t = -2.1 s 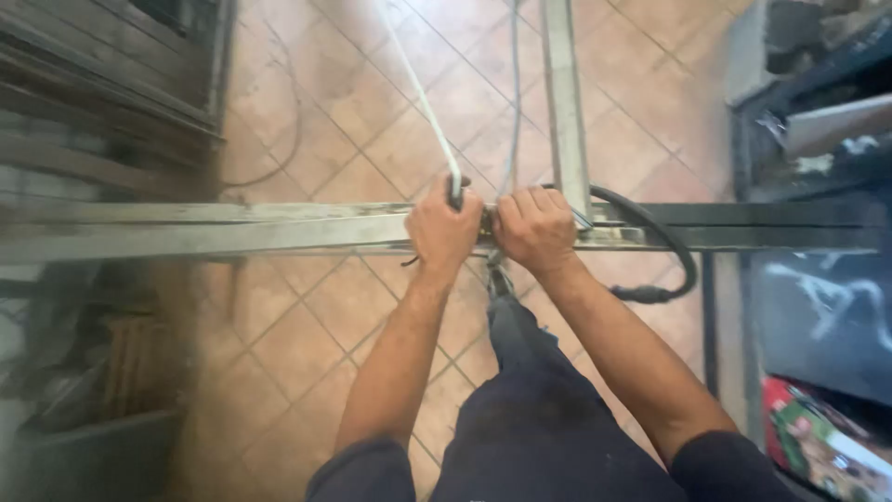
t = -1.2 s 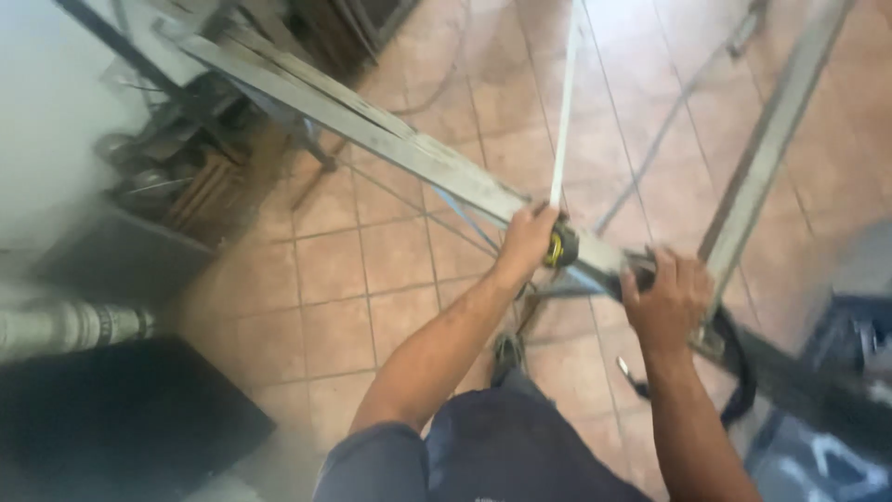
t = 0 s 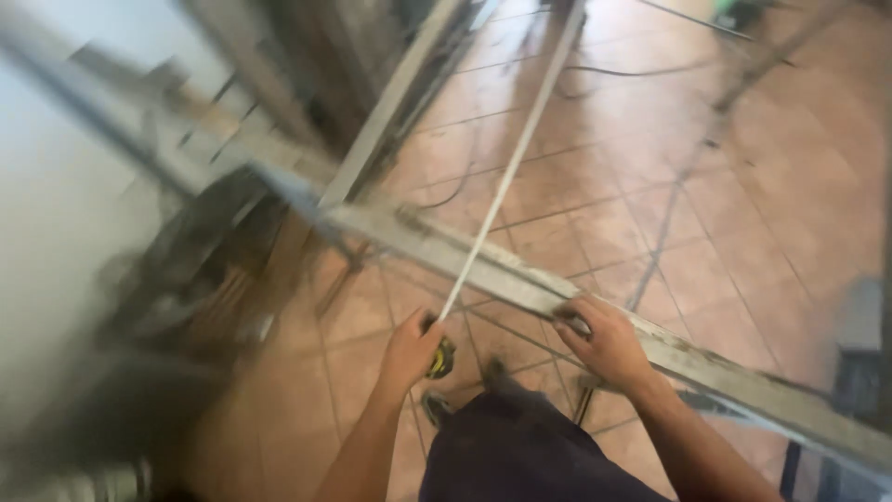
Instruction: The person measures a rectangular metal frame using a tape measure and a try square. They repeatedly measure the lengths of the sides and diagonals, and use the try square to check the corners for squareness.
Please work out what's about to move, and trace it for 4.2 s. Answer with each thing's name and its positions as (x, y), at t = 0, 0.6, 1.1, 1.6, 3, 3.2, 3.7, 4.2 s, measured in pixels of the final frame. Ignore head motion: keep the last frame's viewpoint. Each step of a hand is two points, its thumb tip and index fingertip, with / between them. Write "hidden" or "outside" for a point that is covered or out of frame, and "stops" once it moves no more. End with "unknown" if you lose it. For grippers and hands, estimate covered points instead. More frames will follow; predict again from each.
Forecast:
yellow and black tape measure: (439, 357) (388, 275) (304, 243) (290, 238) (290, 227) (290, 226) stops
left hand: (442, 324)/(442, 318) (394, 243)/(391, 258) (316, 209)/(311, 223) (301, 208)/(295, 221) (292, 219)/(294, 232) (291, 217)/(292, 232) (289, 216)/(284, 230) (286, 215)/(282, 229)
right hand: (556, 326)/(557, 309) (441, 250)/(439, 244) (380, 229)/(383, 216) (372, 219)/(377, 207) (347, 238)/(348, 212) (355, 240)/(346, 209) stops

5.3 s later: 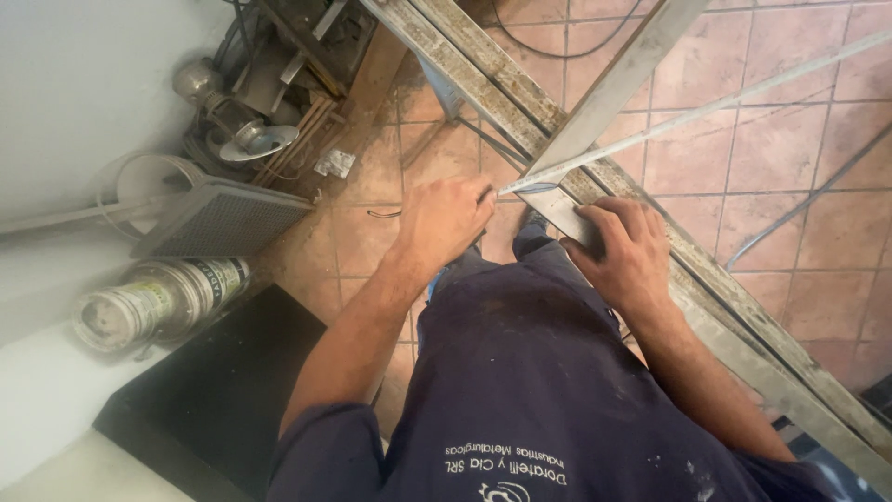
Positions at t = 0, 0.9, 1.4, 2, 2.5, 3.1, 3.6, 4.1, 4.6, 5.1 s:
yellow and black tape measure: (488, 197) (646, 439) outside outside outside outside outside outside outside outside
left hand: (495, 194)/(485, 199) (687, 428)/(666, 434) outside outside outside outside outside stops
right hand: (570, 243)/(581, 209) (692, 421)/(685, 392) outside outside outside outside outside outside outside outside

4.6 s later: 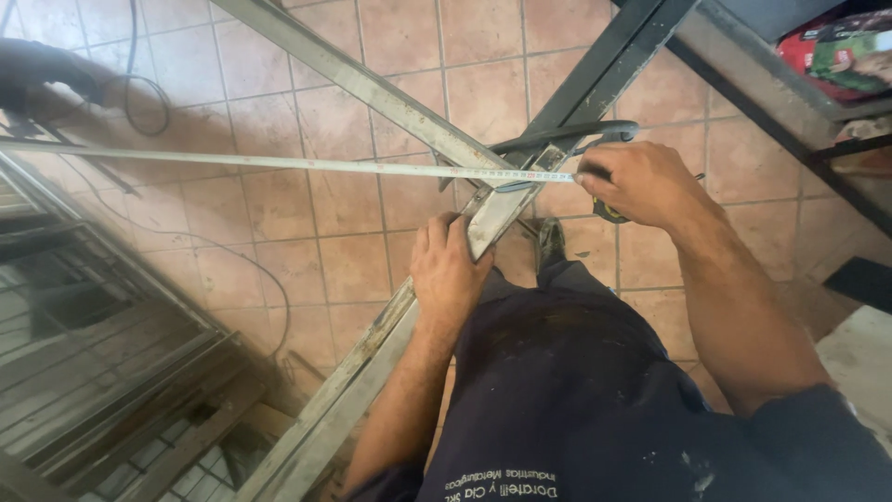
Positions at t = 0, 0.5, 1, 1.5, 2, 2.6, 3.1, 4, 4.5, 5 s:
yellow and black tape measure: (608, 206) (608, 206) (608, 206) (607, 205) (605, 205) (605, 208) (566, 279) (482, 425) (470, 446) (477, 449)
left hand: (489, 254)/(465, 220) (491, 253)/(466, 222) (490, 254)/(467, 221) (488, 254)/(466, 221) (487, 254)/(464, 220) (490, 255)/(464, 222) (477, 262)/(411, 225) (375, 403)/(391, 390) (332, 431)/(347, 422) (320, 425)/(332, 413)
right hand: (586, 179)/(582, 171) (586, 180)/(581, 169) (585, 180)/(584, 176) (584, 178)/(584, 176) (582, 179)/(582, 177) (580, 182)/(578, 173) (525, 263)/(508, 249) (440, 413)/(443, 412) (435, 434)/(441, 434) (444, 437)/(443, 433)

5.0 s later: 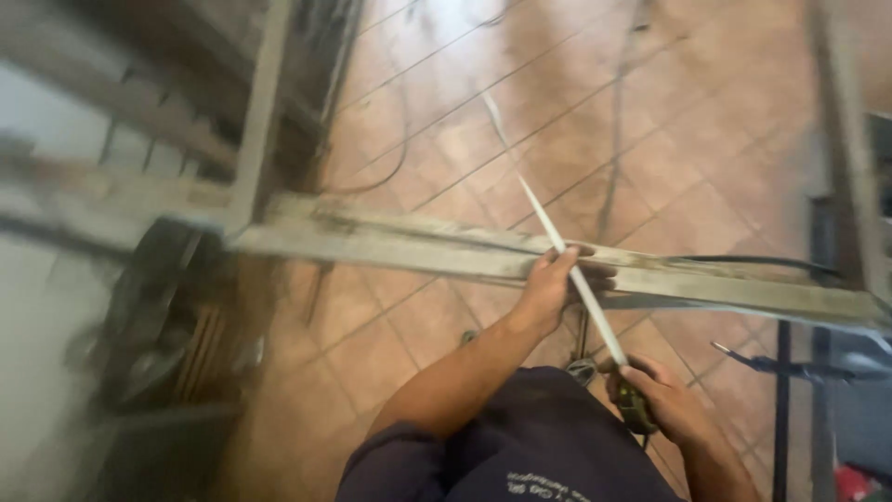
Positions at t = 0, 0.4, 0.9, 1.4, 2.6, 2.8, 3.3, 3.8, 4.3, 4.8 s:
yellow and black tape measure: (636, 406) (630, 403) (620, 425) (578, 425) (515, 270) (477, 257) (471, 252) (499, 258) (512, 258) (510, 253)
rectangular metal tube frame: (551, 272) (551, 272) (551, 272) (551, 272) (519, 280) (500, 270) (481, 267) (470, 263) (467, 260) (467, 255)
left hand: (577, 249)/(592, 255) (580, 269)/(586, 280) (555, 357)/(552, 359) (463, 356)/(463, 354) (350, 265)/(339, 227) (319, 245)/(308, 207) (352, 252)/(345, 213) (344, 239)/(327, 211) (347, 228)/(328, 210) (343, 229)/(326, 205)
right hand: (620, 369)/(602, 367) (610, 365)/(595, 373) (590, 404)/(578, 405) (545, 401)/(536, 411) (504, 288)/(521, 260) (458, 269)/(484, 249) (462, 267)/(465, 240) (493, 283)/(499, 248) (503, 280)/(523, 261) (500, 272)/(516, 252)

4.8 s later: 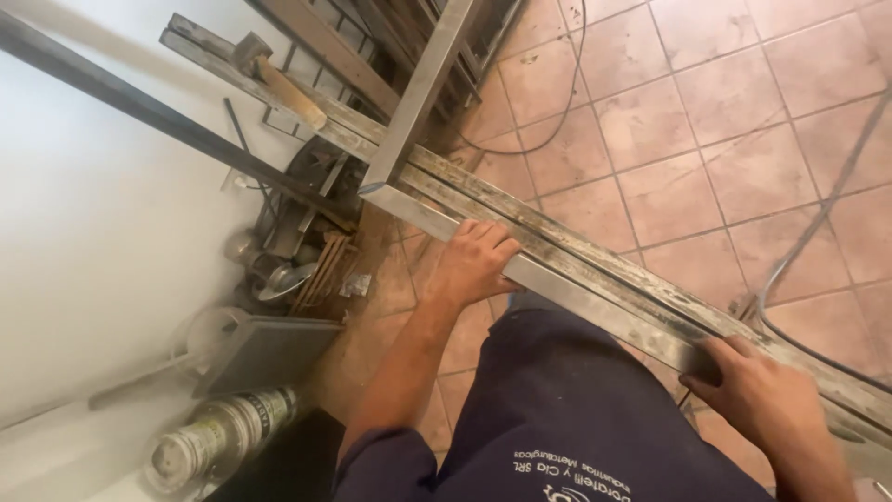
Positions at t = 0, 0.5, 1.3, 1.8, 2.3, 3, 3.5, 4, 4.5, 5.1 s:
yellow and black tape measure: (704, 364) (708, 374) outside outside outside outside outside outside outside outside
rectangular metal tube frame: (641, 335) (654, 345) (751, 380) (767, 389) (723, 375) (782, 408) (771, 407) (807, 411) outside outside
left hand: (521, 277)/(514, 251) (509, 287)/(511, 250) (846, 476)/outside outside outside (878, 500)/outside outside/(808, 485) (808, 430)/(833, 414) outside outside
right hand: (684, 382)/(710, 363) (681, 389)/(714, 358) outside outside outside outside outside outside outside outside

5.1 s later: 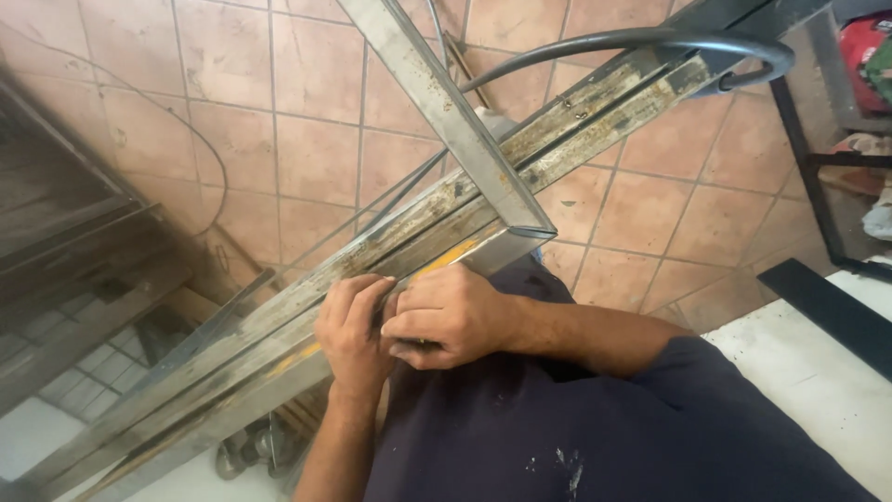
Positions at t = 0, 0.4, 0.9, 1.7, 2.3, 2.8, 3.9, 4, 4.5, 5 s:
yellow and black tape measure: (418, 346) (419, 346) (414, 342) (405, 343) (416, 344) (423, 342) (532, 384) (525, 384) (613, 370) (560, 323)
rectangular metal tube frame: (314, 368) (313, 371) (283, 373) (252, 375) (294, 394) (312, 393) outside stops
left hand: (397, 290)/(394, 281) (395, 287)/(391, 279) (391, 296)/(386, 286) (386, 297)/(381, 288) (406, 297)/(394, 284) (404, 289)/(400, 281) (231, 285)/(209, 251) (302, 277)/(283, 246) (299, 169)/(322, 168) (500, 259)/(508, 263)
right hand: (386, 349)/(379, 334) (387, 349)/(381, 336) (384, 350)/(376, 336) (380, 348)/(377, 337) (382, 351)/(378, 337) (398, 353)/(393, 336) (513, 361)/(509, 346) (506, 351)/(501, 346) (600, 334)/(590, 334) (541, 281)/(535, 284)

